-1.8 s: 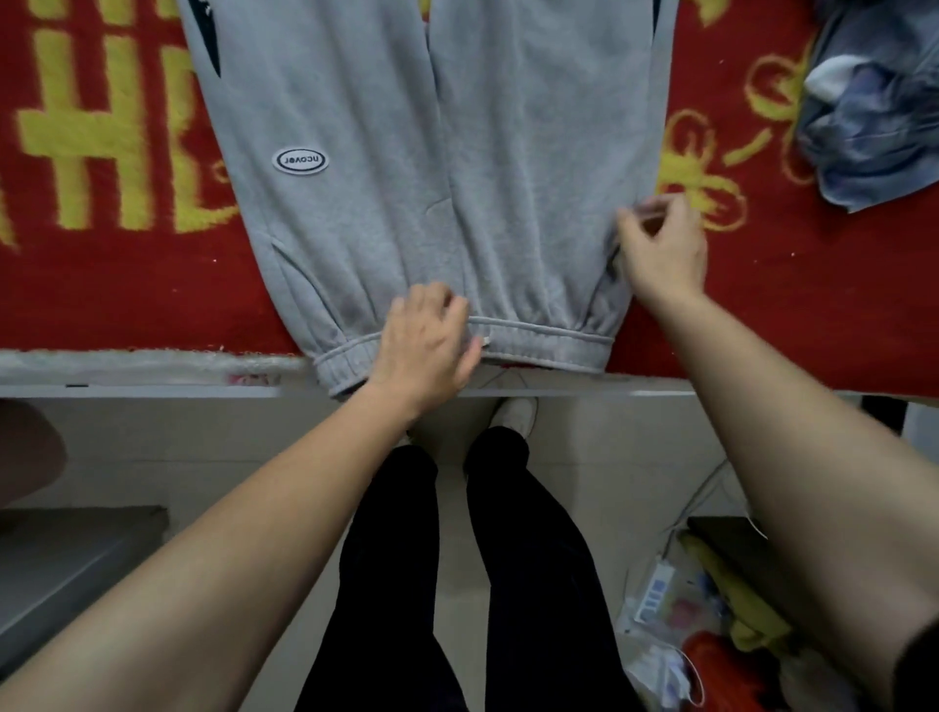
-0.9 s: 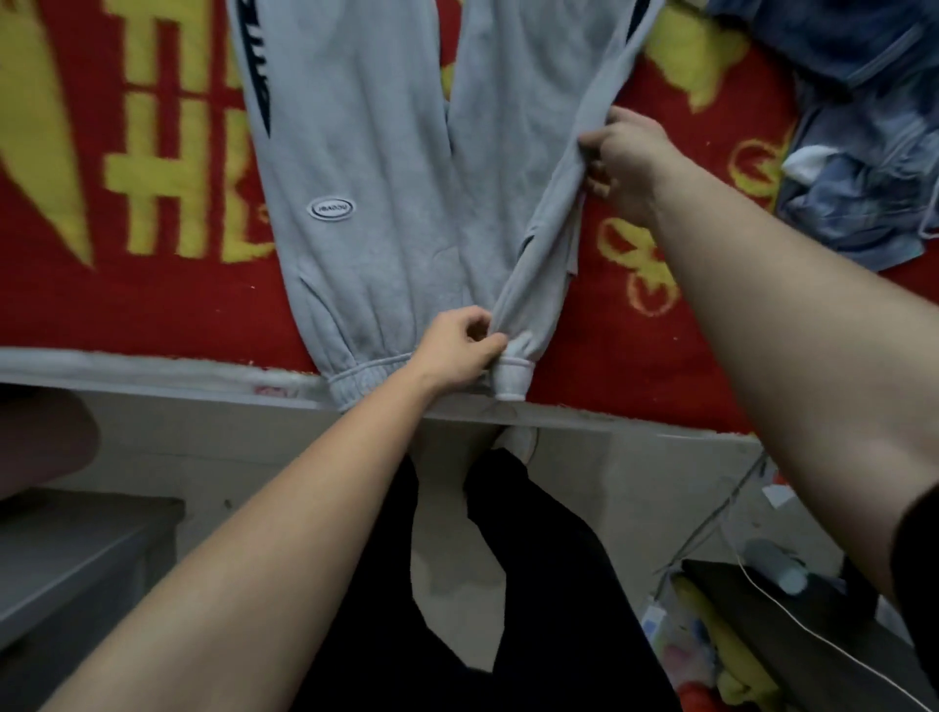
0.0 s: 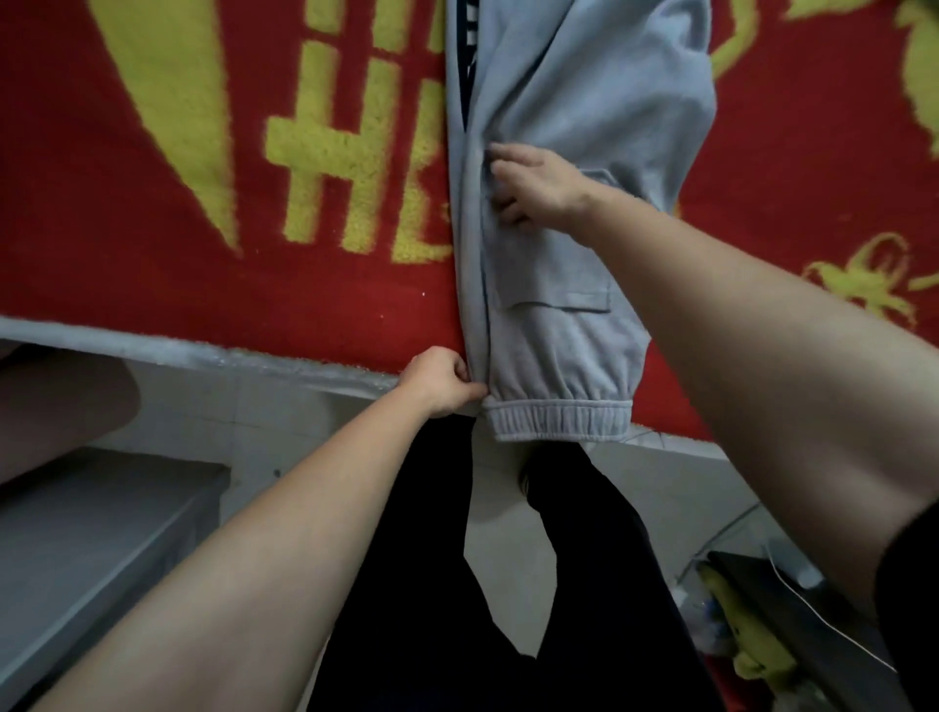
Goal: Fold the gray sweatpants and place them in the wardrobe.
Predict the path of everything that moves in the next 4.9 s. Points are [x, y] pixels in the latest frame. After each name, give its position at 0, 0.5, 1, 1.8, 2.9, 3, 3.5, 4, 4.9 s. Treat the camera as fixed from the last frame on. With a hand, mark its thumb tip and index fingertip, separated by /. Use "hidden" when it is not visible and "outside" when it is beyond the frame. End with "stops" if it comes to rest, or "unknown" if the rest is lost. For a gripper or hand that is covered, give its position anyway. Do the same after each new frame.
gray sweatpants: [580, 132] [555, 108] [529, 108] [542, 85] hidden hidden [551, 86] stops
left hand: [487, 391]/[464, 388] [501, 79]/[492, 66] [469, 91]/[481, 76] outside unknown
right hand: [497, 167]/[491, 145] [651, 92]/[641, 61] [652, 99]/[651, 86] outside unknown

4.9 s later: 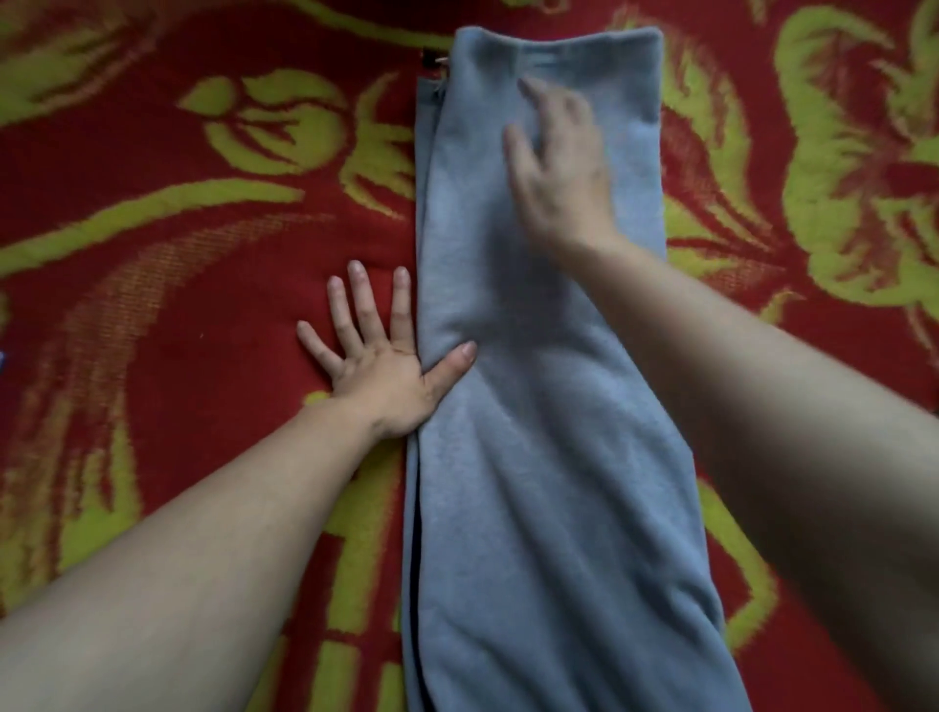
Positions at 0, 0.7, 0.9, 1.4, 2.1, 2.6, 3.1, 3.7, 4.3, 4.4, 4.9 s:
gray sweatpants: [550, 440] [550, 440] [550, 440] [550, 440] [537, 519] [563, 684] [553, 677] [557, 663] outside [569, 707] outside
left hand: [475, 346]/[399, 266] [470, 344]/[395, 272] [444, 431]/[389, 373] outside outside outside outside outside outside outside outside
right hand: [507, 133]/[517, 96] [565, 446]/[581, 385] [591, 562]/[621, 495] outside outside outside outside outside outside outside outside

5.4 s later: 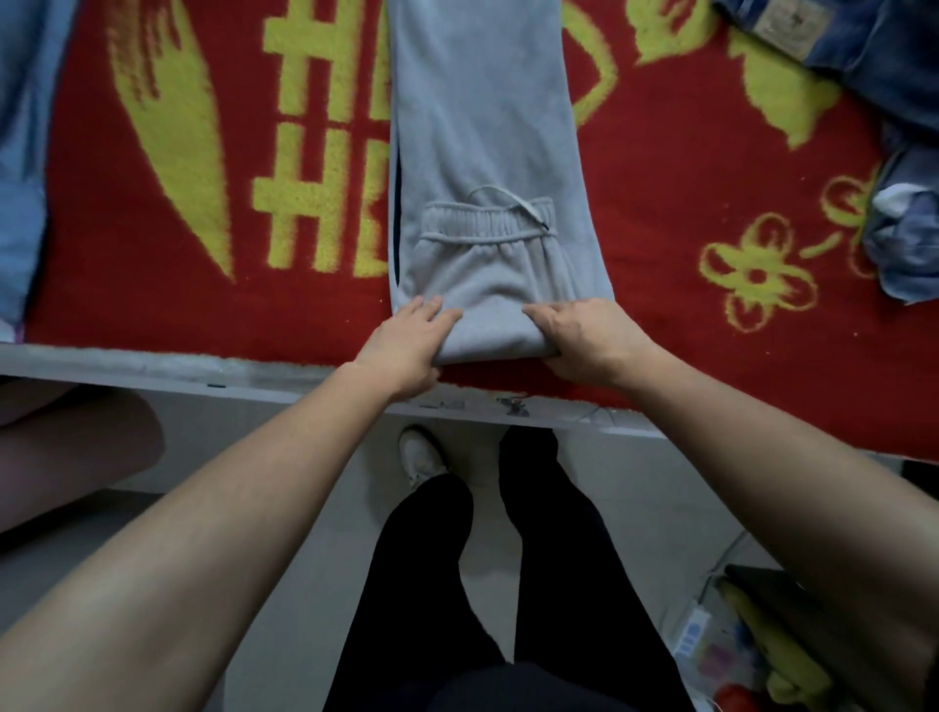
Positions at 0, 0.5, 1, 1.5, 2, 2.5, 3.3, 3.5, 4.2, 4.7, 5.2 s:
gray sweatpants: [491, 198] [496, 203] [484, 177] [484, 177] [500, 230] [503, 227] [471, 147] [471, 147] [473, 137] outside hidden
left hand: [436, 366]/[456, 305] [435, 275]/[429, 246] [467, 235]/[448, 186] [442, 312]/[454, 222] [451, 341]/[464, 270] [443, 235]/[442, 220] [464, 271]/[453, 193] [460, 271]/[450, 191] [434, 238]/[445, 179] [243, 183]/[228, 21] unknown
right hand: [548, 351]/[532, 316] [556, 255]/[567, 239] [517, 234]/[520, 181] [552, 315]/[527, 230] [553, 329]/[538, 282] [562, 198]/[559, 189] [530, 271]/[512, 184] [543, 250]/[514, 176] [538, 200]/[509, 164] [483, 15]/outside unknown

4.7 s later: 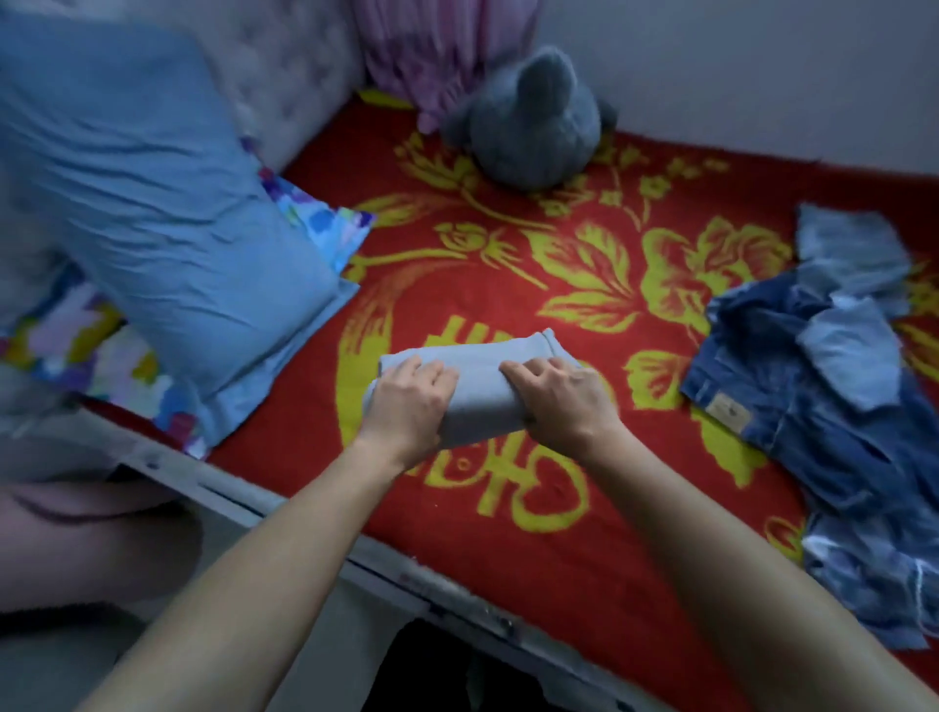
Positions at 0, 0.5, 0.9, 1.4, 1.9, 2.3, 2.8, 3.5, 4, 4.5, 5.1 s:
gray sweatpants: [477, 386] outside hidden hidden hidden hidden hidden hidden hidden hidden hidden
left hand: [423, 439]/[442, 389] outside unknown
right hand: [530, 414]/[514, 376] [82, 610]/outside unknown

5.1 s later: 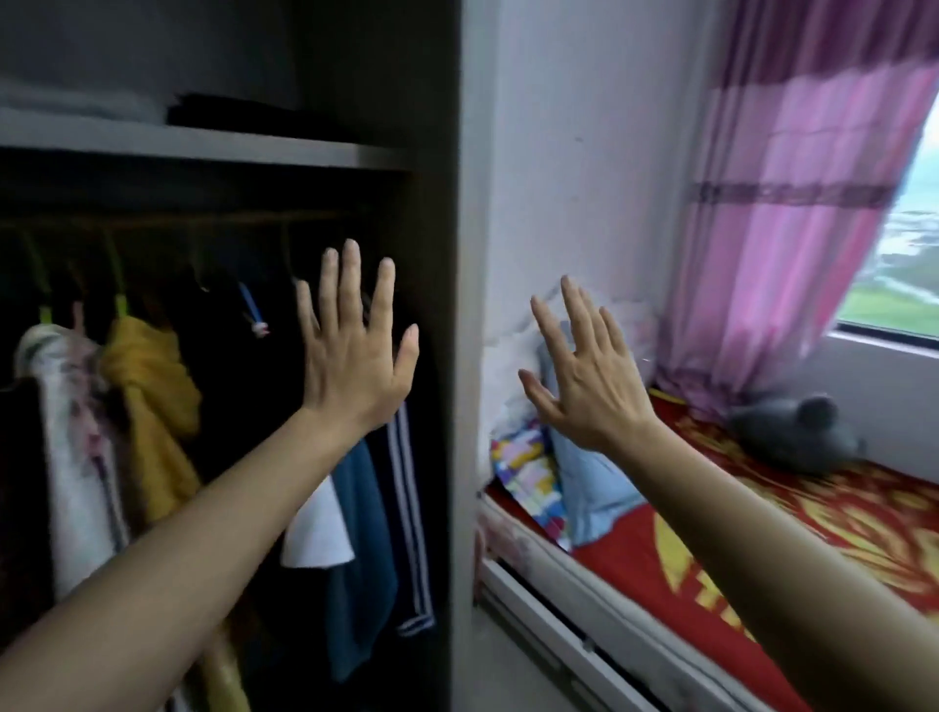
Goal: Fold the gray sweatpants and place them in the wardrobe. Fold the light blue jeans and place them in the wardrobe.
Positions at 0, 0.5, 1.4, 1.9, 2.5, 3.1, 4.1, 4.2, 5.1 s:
left hand: [410, 331]/[381, 264] outside outside outside outside outside outside outside outside
right hand: [527, 374]/[542, 305] outside outside outside outside outside outside outside outside

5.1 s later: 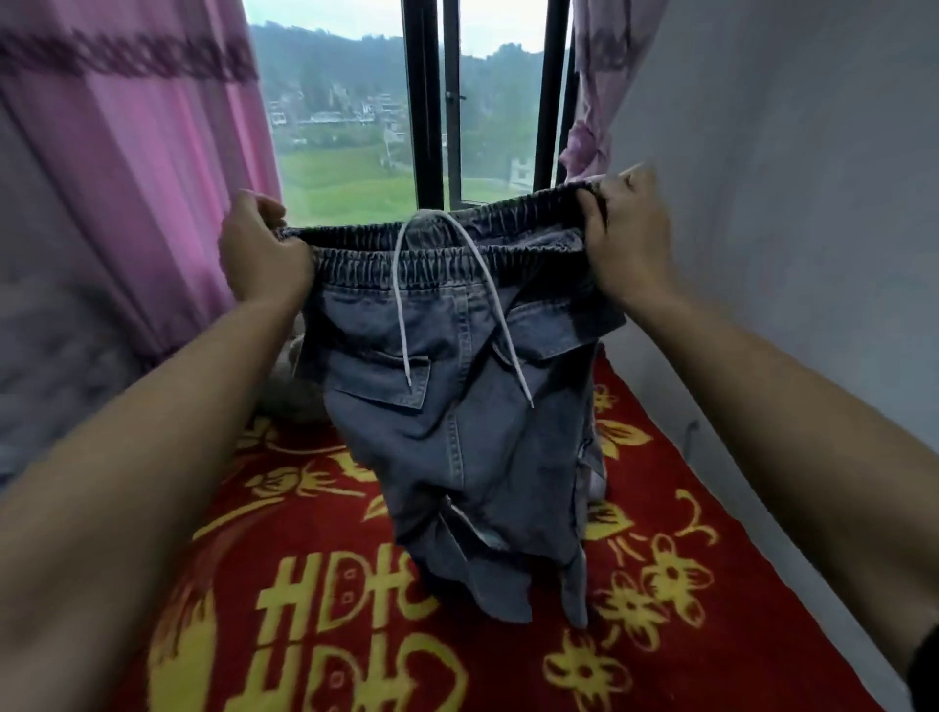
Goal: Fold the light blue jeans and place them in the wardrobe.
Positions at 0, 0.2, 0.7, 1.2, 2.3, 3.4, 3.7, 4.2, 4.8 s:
light blue jeans: [462, 404] [394, 397] [299, 449] [356, 527] [173, 645] [189, 281] [145, 340] [145, 628] [245, 688]
left hand: [279, 245]/[282, 215] [161, 219]/[167, 181] [100, 301]/[109, 262] [137, 459]/[126, 436] [101, 579]/[129, 572] [30, 155]/[2, 120] outside [147, 709]/outside outside
right hand: [587, 188]/[591, 195] [516, 157]/[519, 163] [455, 256]/[436, 241] [473, 372]/[449, 355] [366, 509]/[339, 517] [313, 158]/[309, 140] [283, 240]/[287, 227] [321, 666]/[336, 663] outside

